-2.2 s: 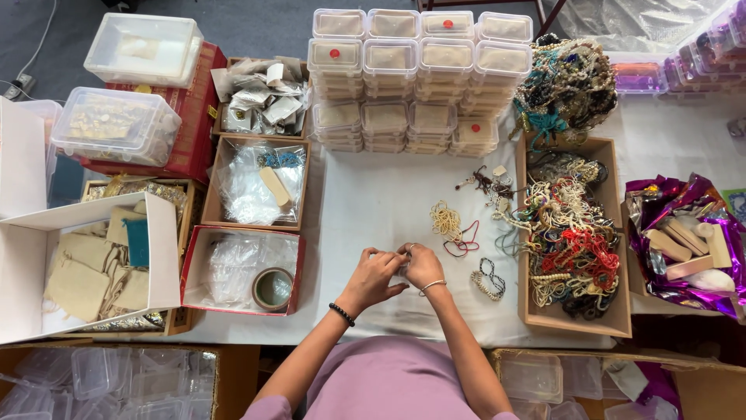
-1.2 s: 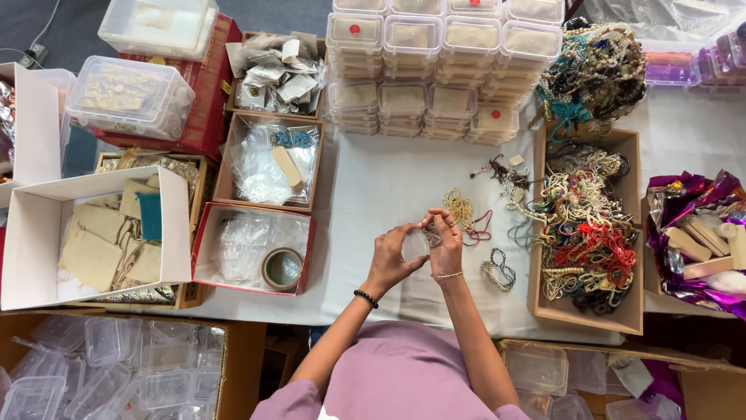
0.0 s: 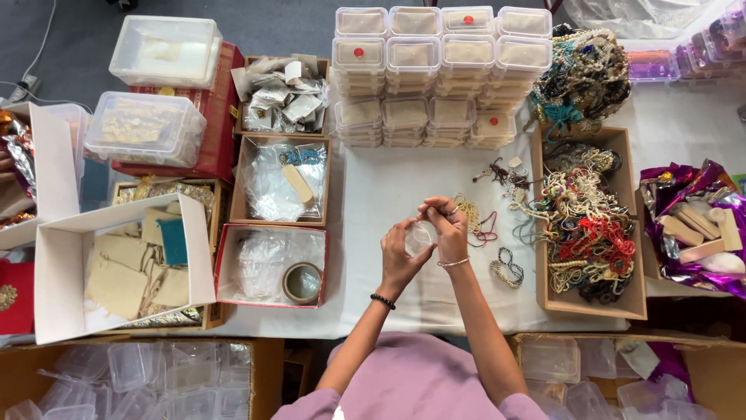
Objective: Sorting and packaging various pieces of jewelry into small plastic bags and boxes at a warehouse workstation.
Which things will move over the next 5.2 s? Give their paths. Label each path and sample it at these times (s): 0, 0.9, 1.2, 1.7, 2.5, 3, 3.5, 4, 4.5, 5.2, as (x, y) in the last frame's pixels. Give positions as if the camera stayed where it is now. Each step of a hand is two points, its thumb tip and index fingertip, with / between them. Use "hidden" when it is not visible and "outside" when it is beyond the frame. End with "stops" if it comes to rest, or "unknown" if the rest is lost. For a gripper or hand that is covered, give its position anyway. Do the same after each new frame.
small clear plastic bag with jewelry: (421, 237) (417, 249) (428, 243) (432, 230) (433, 239) (433, 247) (432, 248) (433, 257) (432, 250) (418, 256)
beige cloth drawstring pouch: (117, 288) (117, 288) (117, 288) (117, 288) (117, 288) (117, 288) (117, 288) (101, 297) (289, 221) (389, 239)
left hand: (434, 246)/(415, 220) (424, 257)/(422, 239) (424, 239)/(432, 241) (425, 230)/(428, 225) (421, 237)/(430, 232) (421, 241)/(427, 233) (245, 235)/(244, 224) (137, 281)/(111, 291) (270, 260)/(270, 239) (415, 253)/(415, 248)
right hand: (433, 209)/(429, 203) (421, 250)/(424, 238) (437, 236)/(437, 230) (438, 223)/(438, 222) (448, 239)/(444, 234) (441, 254)/(438, 240) (439, 253)/(437, 253) (443, 262)/(439, 260) (439, 255)/(438, 255) (427, 254)/(428, 249)

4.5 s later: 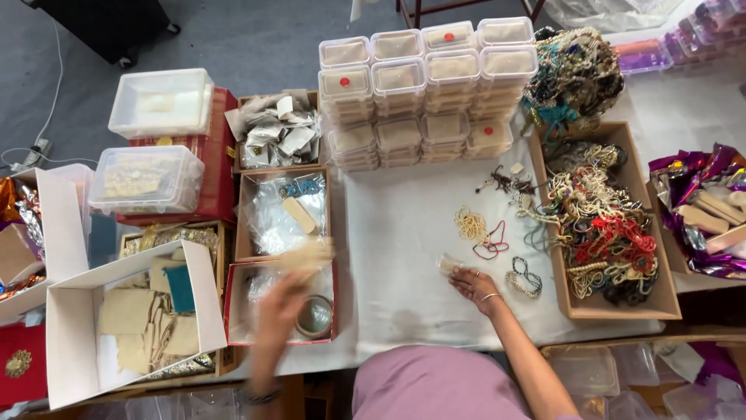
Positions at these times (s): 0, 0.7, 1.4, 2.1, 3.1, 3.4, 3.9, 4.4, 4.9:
small clear plastic bag with jewelry: (449, 266) (437, 275) (452, 274) (429, 269) hidden hidden hidden hidden hidden
beige cloth drawstring pouch: (305, 257) (405, 262) (399, 267) (400, 265) (407, 254) (414, 239) (440, 247) (435, 250) (428, 251)
left hand: (292, 298)/(289, 277) (434, 273)/(433, 267) (427, 273)/(417, 269) (422, 270)/(422, 269) (435, 267)/(434, 261) (448, 275)/(454, 272) unknown
right hand: (457, 270)/(456, 270) (446, 272)/(445, 267) (455, 270)/(453, 267) (427, 266)/(429, 265) (433, 249)/(429, 257) (442, 243)/(435, 249) (441, 240)/(446, 242) (455, 301)/(444, 288) (449, 261)/(452, 251)

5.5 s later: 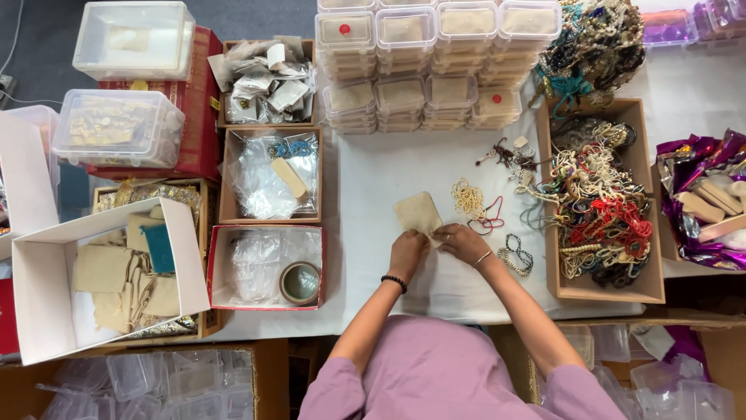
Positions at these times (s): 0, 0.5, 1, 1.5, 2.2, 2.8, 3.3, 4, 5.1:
beige cloth drawstring pouch: (418, 217) (413, 213) (419, 216) (421, 216) (424, 211) (439, 233) (433, 236) (431, 236) (430, 251)
small clear plastic box with lid: hidden hidden hidden hidden hidden hidden hidden (166, 300) (435, 261)
left hand: (425, 244)/(424, 242) (411, 227)/(413, 221) (413, 226)/(409, 219) (416, 234)/(416, 215) (315, 337)/(318, 329) (234, 380)/(219, 371) (189, 363)/(197, 367) (206, 308)/(141, 331) (477, 327)/(500, 317)
right hand: (439, 244)/(433, 236) (431, 222)/(429, 220) (428, 218)/(429, 217) (424, 214)/(424, 209) (435, 209)/(435, 208) (450, 233)/(453, 230) (445, 237)/(447, 239) (442, 242)/(441, 236) (445, 247)/(446, 237)

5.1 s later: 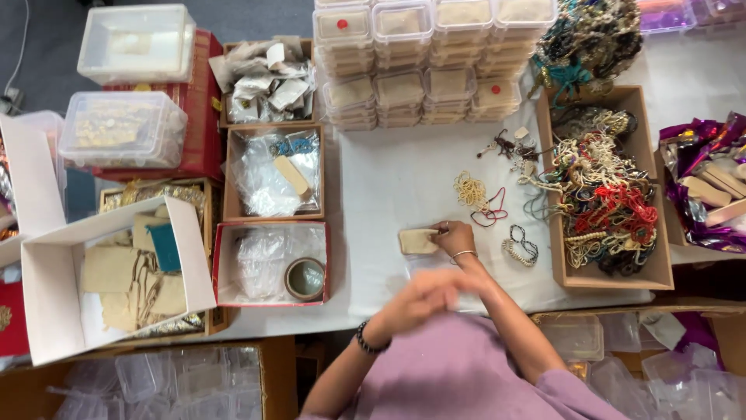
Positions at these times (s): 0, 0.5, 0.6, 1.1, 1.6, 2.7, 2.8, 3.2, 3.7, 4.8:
beige cloth drawstring pouch: (417, 241) (417, 247) (421, 242) (420, 237) (419, 233) (449, 212) (477, 157) (497, 78) stops
small clear plastic box with lid: (420, 245) (420, 245) (420, 245) (419, 240) (419, 235) (448, 213) (476, 158) (496, 81) stops
cream bead necklace: (470, 189) (470, 189) (470, 189) (470, 189) (470, 189) (470, 189) (470, 189) (470, 189) (470, 189) (395, 220)
left hand: (449, 296)/(472, 286) (520, 419)/(548, 394) unknown
right hand: (432, 237)/(433, 228) (428, 239)/(430, 230) (431, 234)/(431, 221) (430, 228)/(428, 220) (439, 229)/(428, 216) (468, 216)/(468, 210) (492, 182)/(488, 177) (504, 94)/(492, 101) (516, 98)/(488, 103) (446, 233)/(448, 213)

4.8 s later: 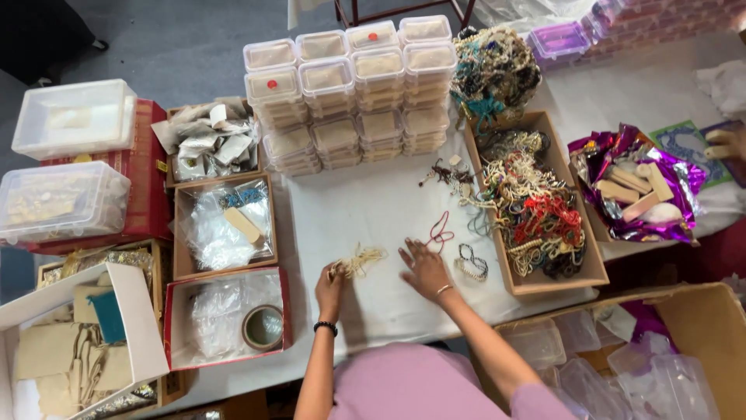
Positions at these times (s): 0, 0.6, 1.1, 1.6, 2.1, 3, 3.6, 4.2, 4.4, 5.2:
cream bead necklace: (359, 260) (358, 257) (345, 266) (377, 216) (374, 225) (386, 223) (409, 222) (380, 227) (384, 246) (396, 221)
dark red bead strand: (438, 233) (460, 227) (455, 231) stops
black and white bead necklace: (471, 262) (485, 274) (475, 278) stops
left hand: (340, 264)/(341, 260) (344, 259)/(341, 249) (354, 262)/(350, 259) (371, 218)/(372, 217) (350, 214)/(364, 229) (388, 241)/(393, 231) (347, 242)/(347, 265) (322, 215)/(330, 206) (346, 220)/(354, 217) (353, 219)/(368, 223)
right hand: (404, 267)/(403, 246) (437, 254)/(448, 231) (434, 255)/(445, 232) (371, 231)/(369, 209) (392, 211)/(386, 223) (397, 217)/(402, 241) (459, 200)/(452, 217) (419, 239)/(413, 245) (410, 270)/(408, 280) (422, 209)/(422, 212)

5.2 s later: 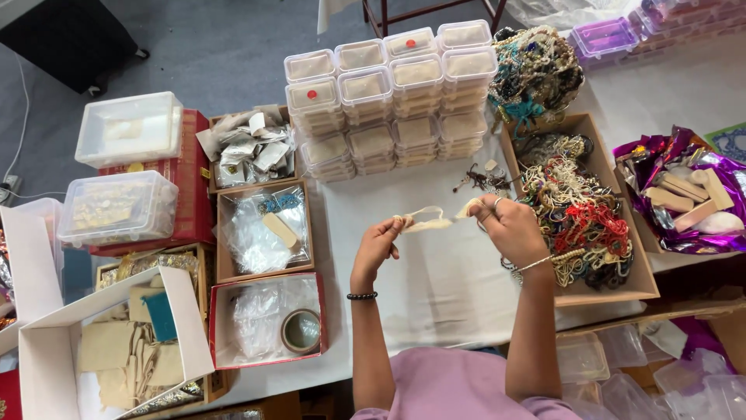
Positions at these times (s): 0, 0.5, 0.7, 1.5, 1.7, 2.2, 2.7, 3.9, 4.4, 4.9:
cream bead necklace: (434, 220) (436, 221) (424, 236) (420, 220) (440, 235) (437, 226) (443, 242) (378, 278) (393, 262) (409, 266)
left hand: (398, 217)/(411, 221) (402, 221)/(413, 230) (400, 206)/(416, 206) (421, 216)/(434, 216) (431, 230)/(442, 241) (434, 223)/(447, 225) (438, 240)/(450, 243) (381, 288)/(375, 291) (289, 295)/(284, 297) (278, 296)/(278, 294)
right hand: (471, 207)/(469, 210) (463, 206)/(470, 207) (454, 256)/(456, 262) (441, 260)/(438, 265) (448, 219)/(445, 222) (460, 237)/(445, 229) (451, 229)/(430, 227) (373, 267)/(368, 268) (395, 245)/(384, 238) (401, 249)/(395, 244)

